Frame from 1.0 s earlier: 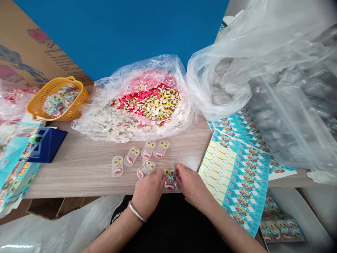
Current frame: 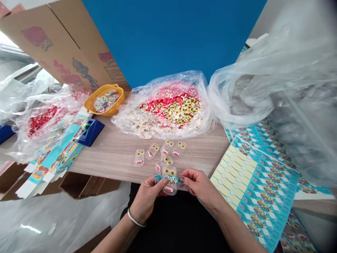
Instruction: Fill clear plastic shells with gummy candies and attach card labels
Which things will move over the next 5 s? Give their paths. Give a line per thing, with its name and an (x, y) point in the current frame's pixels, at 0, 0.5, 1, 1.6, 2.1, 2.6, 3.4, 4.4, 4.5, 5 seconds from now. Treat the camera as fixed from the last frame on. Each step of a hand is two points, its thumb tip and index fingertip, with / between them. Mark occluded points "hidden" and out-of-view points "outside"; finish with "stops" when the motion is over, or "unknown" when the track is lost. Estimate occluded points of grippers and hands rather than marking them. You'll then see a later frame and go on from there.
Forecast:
blue and yellow label sheet: (253, 183) (253, 183) (253, 183) (253, 183) (253, 183) (243, 186) (266, 195) (256, 188) (255, 187) (252, 187)
clear shell with gummy eyes and mouth: (170, 181) (190, 185) (195, 170) (194, 173) (185, 163) hidden hidden hidden hidden hidden
blue printed label strip: (171, 180) (189, 181) (192, 168) (193, 173) (184, 163) hidden hidden hidden hidden hidden
blue printed label strip: hidden hidden hidden hidden hidden hidden (250, 148) (242, 145) (243, 144) (242, 148)
left hand: (169, 180)/(170, 182) (190, 182)/(191, 181) (195, 169)/(191, 165) (193, 168)/(191, 170) (181, 157)/(182, 160) unknown
right hand: (178, 178)/(180, 181) (191, 180)/(192, 178) (201, 168)/(197, 168) (199, 170)/(195, 170) (184, 167)/(183, 165) (246, 166)/(245, 163) (244, 152)/(238, 147) (239, 152)/(234, 149) (239, 152)/(234, 149) (243, 148)/(238, 152)

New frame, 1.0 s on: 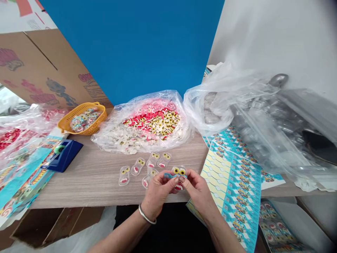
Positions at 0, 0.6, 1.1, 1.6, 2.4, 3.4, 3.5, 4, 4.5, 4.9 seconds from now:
blue and yellow label sheet: (230, 186) (230, 186) (230, 186) (223, 187) (238, 190) (228, 186) (228, 185) (226, 185) (222, 186) (219, 171)
clear shell with gummy eyes and mouth: (179, 179) (178, 182) (168, 174) hidden hidden hidden hidden hidden hidden hidden
blue printed label strip: (176, 177) (177, 183) (169, 174) hidden hidden hidden hidden hidden hidden hidden
blue printed label strip: hidden hidden hidden hidden (221, 152) (215, 149) (216, 149) (216, 152) (239, 152) (184, 151)
left hand: (178, 178)/(175, 175) (175, 177)/(175, 180) (164, 169)/(167, 171) unknown
right hand: (183, 176)/(180, 177) (181, 179)/(179, 179) (169, 178)/(169, 176) (222, 167)/(221, 165) (218, 155)/(213, 152) (214, 156)/(210, 154) (214, 156)/(210, 154) (216, 152)/(213, 156) (242, 156)/(241, 156) (180, 169)/(176, 162)

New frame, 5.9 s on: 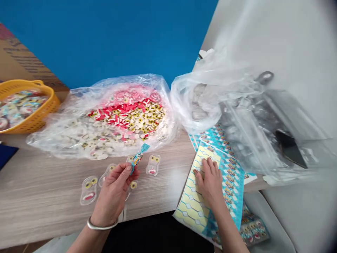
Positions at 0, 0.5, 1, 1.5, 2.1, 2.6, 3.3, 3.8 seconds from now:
blue and yellow label sheet: (212, 193) (219, 174) stops
clear shell with gummy eyes and mouth: (153, 165) (153, 165) (153, 165) (153, 165) (148, 211) (136, 226) (143, 224) (147, 200)
blue printed label strip: (137, 158) (161, 180) (154, 166) (154, 163) (146, 211) (136, 222) (139, 217) (143, 200)
left hand: (133, 166)/(132, 167) (156, 179)/(153, 183) (147, 163)/(147, 156) (148, 160)/(147, 159) (130, 219)/(124, 220) (137, 223)/(140, 222) (142, 224)/(146, 219) (149, 202)/(146, 192)
right hand: (197, 168)/(202, 157) (177, 173)/(175, 160) (160, 165)/(162, 165) (160, 164)/(158, 157) (155, 206)/(151, 198) (144, 215)/(141, 206) (149, 222)/(153, 218) (159, 193)/(157, 192)

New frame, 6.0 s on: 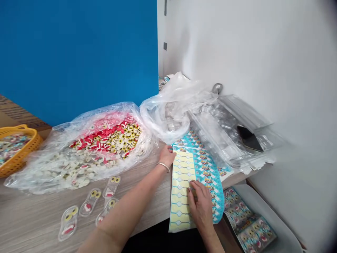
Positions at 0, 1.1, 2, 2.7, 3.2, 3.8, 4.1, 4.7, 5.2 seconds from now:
blue and yellow label sheet: (196, 190) (191, 198) (186, 187) stops
clear shell with gummy eyes and mouth: (107, 212) (107, 212) (107, 212) (119, 221) (124, 209) (124, 209) (124, 209) (124, 208) (105, 248)
blue printed label strip: hidden (176, 157) (127, 174) (81, 210) (116, 229) (117, 217) (117, 217) (124, 207) (101, 247)
right hand: (190, 190)/(190, 183) (176, 154)/(176, 157) (135, 203)/(125, 196) (115, 231)/(113, 215) (123, 221)/(124, 216) (122, 218)/(125, 220) (120, 219)/(128, 215) (132, 209)/(131, 198) (114, 239)/(108, 231)

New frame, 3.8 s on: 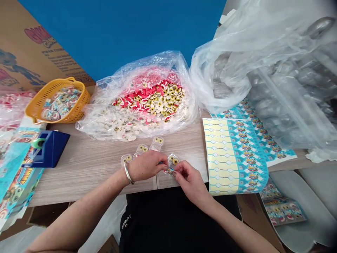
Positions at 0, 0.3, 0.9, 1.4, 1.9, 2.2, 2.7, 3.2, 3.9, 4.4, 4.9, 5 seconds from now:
blue and yellow label sheet: (235, 156) (235, 156) (235, 156) (235, 156) (235, 156) (235, 156) (235, 156) (235, 156) (235, 156) (256, 155) (239, 164) (242, 165)
clear shell with gummy eyes and mouth: (171, 164) (171, 164) (169, 164) (158, 187) (149, 192) (154, 179) (181, 175) (183, 159) (185, 164) hidden hidden hidden
blue printed label strip: (170, 169) (168, 169) (170, 163) (155, 186) (146, 190) (152, 178) (174, 172) (178, 160) (186, 164) hidden hidden hidden
left hand: (168, 167)/(167, 172) (167, 165)/(167, 159) (166, 159)/(166, 159) (150, 194)/(144, 195) (149, 189)/(151, 194) (153, 179)/(155, 183) (178, 173)/(182, 176) (183, 159)/(181, 157) (185, 159)/(186, 157) unknown
right hand: (175, 171)/(176, 173) (173, 171)/(178, 170) (177, 165)/(174, 157) (164, 184)/(158, 177) (157, 188)/(154, 174) (166, 178)/(169, 181) (178, 172)/(181, 169) (187, 160)/(186, 162) (190, 163)/(187, 165) (232, 157)/(227, 152) (283, 187)/(284, 184) (282, 183)/(280, 180)

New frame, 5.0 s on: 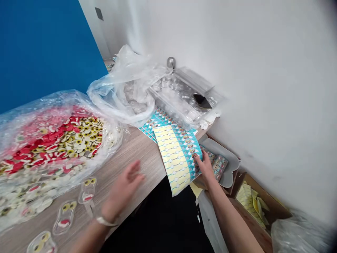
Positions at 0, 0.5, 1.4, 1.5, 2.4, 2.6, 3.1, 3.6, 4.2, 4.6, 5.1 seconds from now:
blue and yellow label sheet: (180, 155) (161, 147) (165, 147) (167, 146) (166, 145) (167, 145) (164, 159) (172, 167) (159, 145) (162, 143) (164, 142)
left hand: (141, 172)/(137, 161) (150, 173)/(151, 169) (163, 172)/(160, 168) (165, 172)/(163, 171) (164, 173)/(166, 172) (164, 173)/(167, 173) (159, 190)/(158, 184) (166, 198)/(173, 201) (160, 168)/(160, 167) (166, 167)/(167, 167) (169, 164)/(170, 160)
right hand: (195, 155)/(197, 152) (176, 150)/(177, 152) (180, 165)/(176, 163) (174, 173)/(170, 171) (169, 174)/(166, 176) (171, 174)/(168, 178) (180, 154)/(181, 147) (196, 163)/(194, 158) (175, 158)/(173, 155) (170, 169)/(167, 168) (173, 166)/(171, 167)

